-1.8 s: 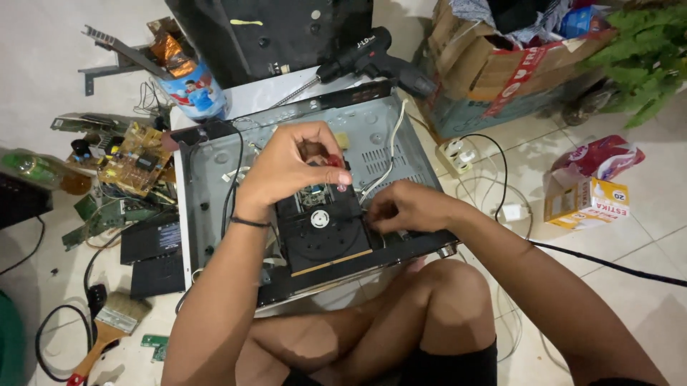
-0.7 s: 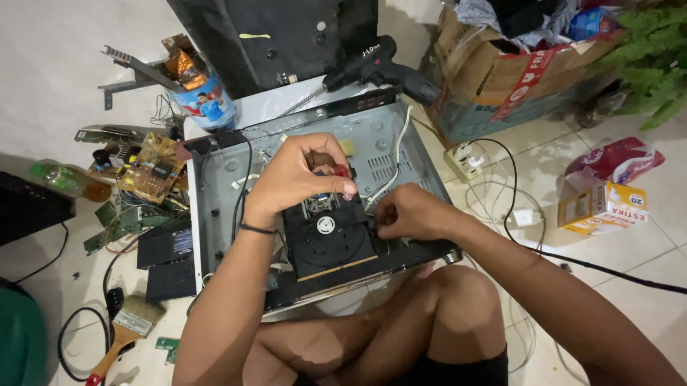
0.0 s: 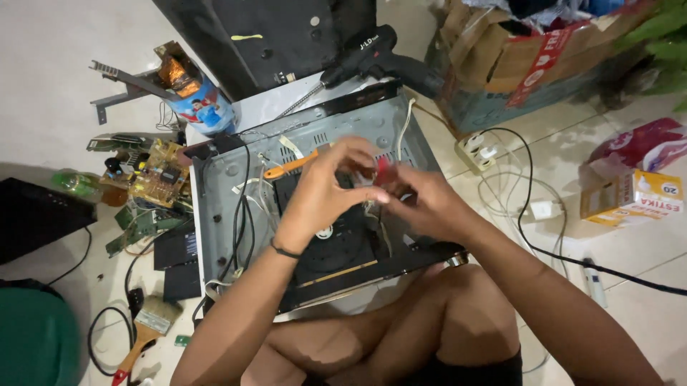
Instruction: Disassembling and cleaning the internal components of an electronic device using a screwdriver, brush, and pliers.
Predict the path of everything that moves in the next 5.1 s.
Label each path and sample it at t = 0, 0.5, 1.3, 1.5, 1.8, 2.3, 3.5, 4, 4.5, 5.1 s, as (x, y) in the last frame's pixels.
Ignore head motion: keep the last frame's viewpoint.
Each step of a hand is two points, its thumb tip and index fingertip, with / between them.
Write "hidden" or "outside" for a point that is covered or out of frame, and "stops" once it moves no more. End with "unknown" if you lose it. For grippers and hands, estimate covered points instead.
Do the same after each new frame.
small red-handled screwdriver: (383, 173) (400, 182) (403, 179) (403, 176) (402, 176) (401, 174) (402, 179) (390, 176) (384, 209) (383, 210)
left hand: (390, 199)/(375, 154) (379, 232)/(369, 228) (379, 230)/(366, 225) (378, 230)/(365, 226) (375, 204)/(368, 173) (362, 172)/(343, 159) (345, 147)/(336, 156) stops
right hand: (380, 198)/(384, 188) (384, 211)/(393, 193) (384, 198)/(396, 189) (390, 199)/(401, 186) (374, 209)/(389, 184) (382, 205)/(391, 180) (377, 206)/(389, 184) (388, 196)/(382, 194) (383, 224)/(393, 237) (383, 230)/(400, 236)

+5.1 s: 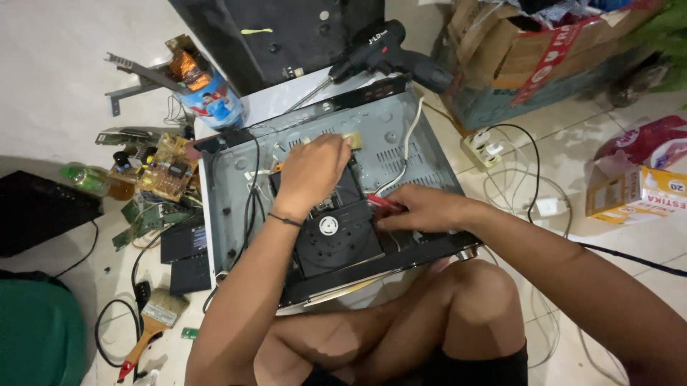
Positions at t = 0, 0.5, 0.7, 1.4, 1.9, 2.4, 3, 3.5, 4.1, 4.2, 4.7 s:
small red-handled screwdriver: (384, 204) (388, 206) (390, 209) (384, 218) (385, 207) (377, 201) (339, 112) (271, 65) (301, 81) (301, 80) (294, 96)
black disc drive mechanism: (328, 220) (330, 220) (336, 218) stops
left hand: (349, 139)/(340, 151) (347, 141)/(336, 159) (348, 147)/(338, 166) (350, 148)/(339, 168) (349, 141)/(335, 171) (347, 144)/(337, 169) (325, 125)/(333, 132) (248, 94)/(265, 108) (301, 147)/(299, 161) stops
right hand: (384, 224)/(402, 230) (385, 237)/(405, 222) (383, 241)/(405, 225) (396, 244)/(396, 225) (394, 224)/(392, 211) (391, 222)/(388, 202) (333, 148)/(353, 128) (271, 98)/(269, 89) (307, 91)/(308, 91) (310, 88)/(308, 88) (296, 100)/(305, 97)

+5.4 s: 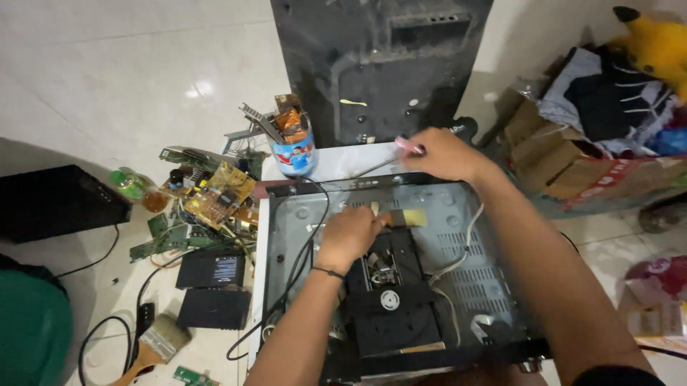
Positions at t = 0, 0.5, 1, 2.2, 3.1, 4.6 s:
small red-handled screwdriver: (409, 146) (436, 185) (407, 225) (403, 212) (408, 213) outside
left hand: (379, 218)/(362, 231) (387, 231)/(380, 234) (385, 224)/(380, 231) (383, 215)/(372, 227) (378, 207)/(375, 227) (384, 219)/(377, 231)
right hand: (408, 165)/(416, 164) (437, 200)/(445, 199) (391, 245)/(419, 251) (399, 223)/(402, 223) (398, 220)/(406, 233) outside

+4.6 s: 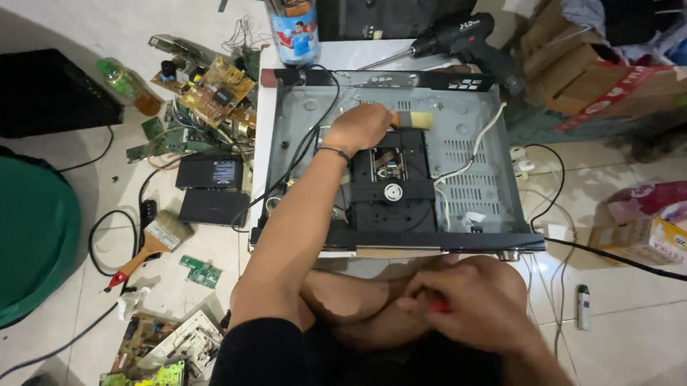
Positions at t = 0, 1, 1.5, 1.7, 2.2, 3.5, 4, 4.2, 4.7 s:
small red-handled screwdriver: (438, 306) (449, 254) (449, 255) (442, 258) (440, 257) (441, 261) (433, 259) (433, 262) (425, 255)
left hand: (389, 115)/(380, 130) (383, 109)/(370, 122) (385, 108)/(372, 123) (386, 109)/(373, 123) (391, 106)/(377, 123) (401, 118)/(379, 132) (399, 113)/(381, 127) (399, 110)/(378, 127) (397, 96)/(379, 120)
right hand: (409, 308)/(414, 305) (420, 247)/(420, 261) (419, 248)/(419, 261) (416, 252)/(416, 265) (412, 257)/(410, 269) (413, 253)/(412, 263) (407, 258)/(408, 260) (409, 255)/(412, 258) (404, 254)/(422, 232)

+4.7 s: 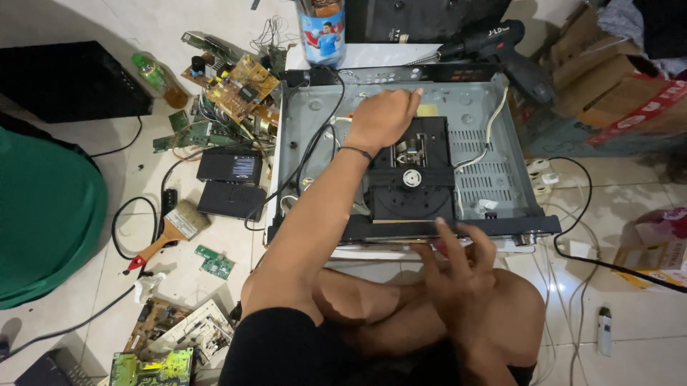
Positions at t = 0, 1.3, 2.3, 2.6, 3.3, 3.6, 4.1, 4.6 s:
small red-handled screwdriver: (440, 249) (419, 265) (427, 265) (451, 253) (464, 240) (463, 246) (469, 247) (458, 250)
black disc drive mechanism: (412, 174) (414, 173) (409, 171) (402, 170) (398, 170) (407, 171) stops
left hand: (417, 95)/(399, 118) (416, 91)/(409, 91) (408, 88)/(402, 98) (396, 80)/(390, 90) (397, 91)/(384, 119) (413, 86)/(398, 109) (425, 88)/(411, 107) (427, 90)/(406, 122)
right hand: (419, 248)/(438, 225) (413, 242)/(427, 218) (407, 242)/(424, 219) (445, 249)/(447, 207) (456, 236)/(463, 210) (456, 239)/(463, 210) (447, 238)/(464, 212) (437, 238)/(455, 214)

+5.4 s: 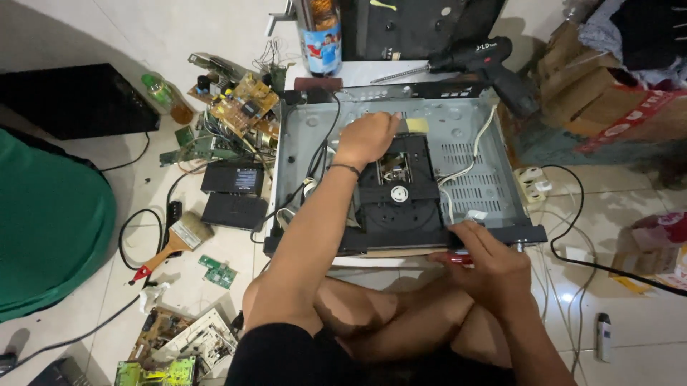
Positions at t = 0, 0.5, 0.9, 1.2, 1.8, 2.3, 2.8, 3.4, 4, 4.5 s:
small red-handled screwdriver: (457, 258) (453, 253) (453, 255) (457, 257) (450, 256) (474, 215) (458, 160) (480, 157) stops
left hand: (393, 112)/(381, 139) (384, 118)/(375, 135) (394, 114)/(380, 131) (389, 102)/(382, 132) (391, 98)/(382, 131) (392, 102)/(381, 132) (385, 104)/(373, 130) (379, 105)/(369, 131) (354, 93)/(349, 87) (380, 118)/(374, 119)
right hand: (437, 250)/(451, 227) (435, 251)/(452, 223) (436, 254)/(450, 224) (429, 253)/(449, 229) (431, 253)/(449, 227) (462, 232)/(464, 213) (453, 165)/(459, 159) (403, 117)/(404, 135) (402, 126)/(417, 151) (418, 126)/(414, 115)

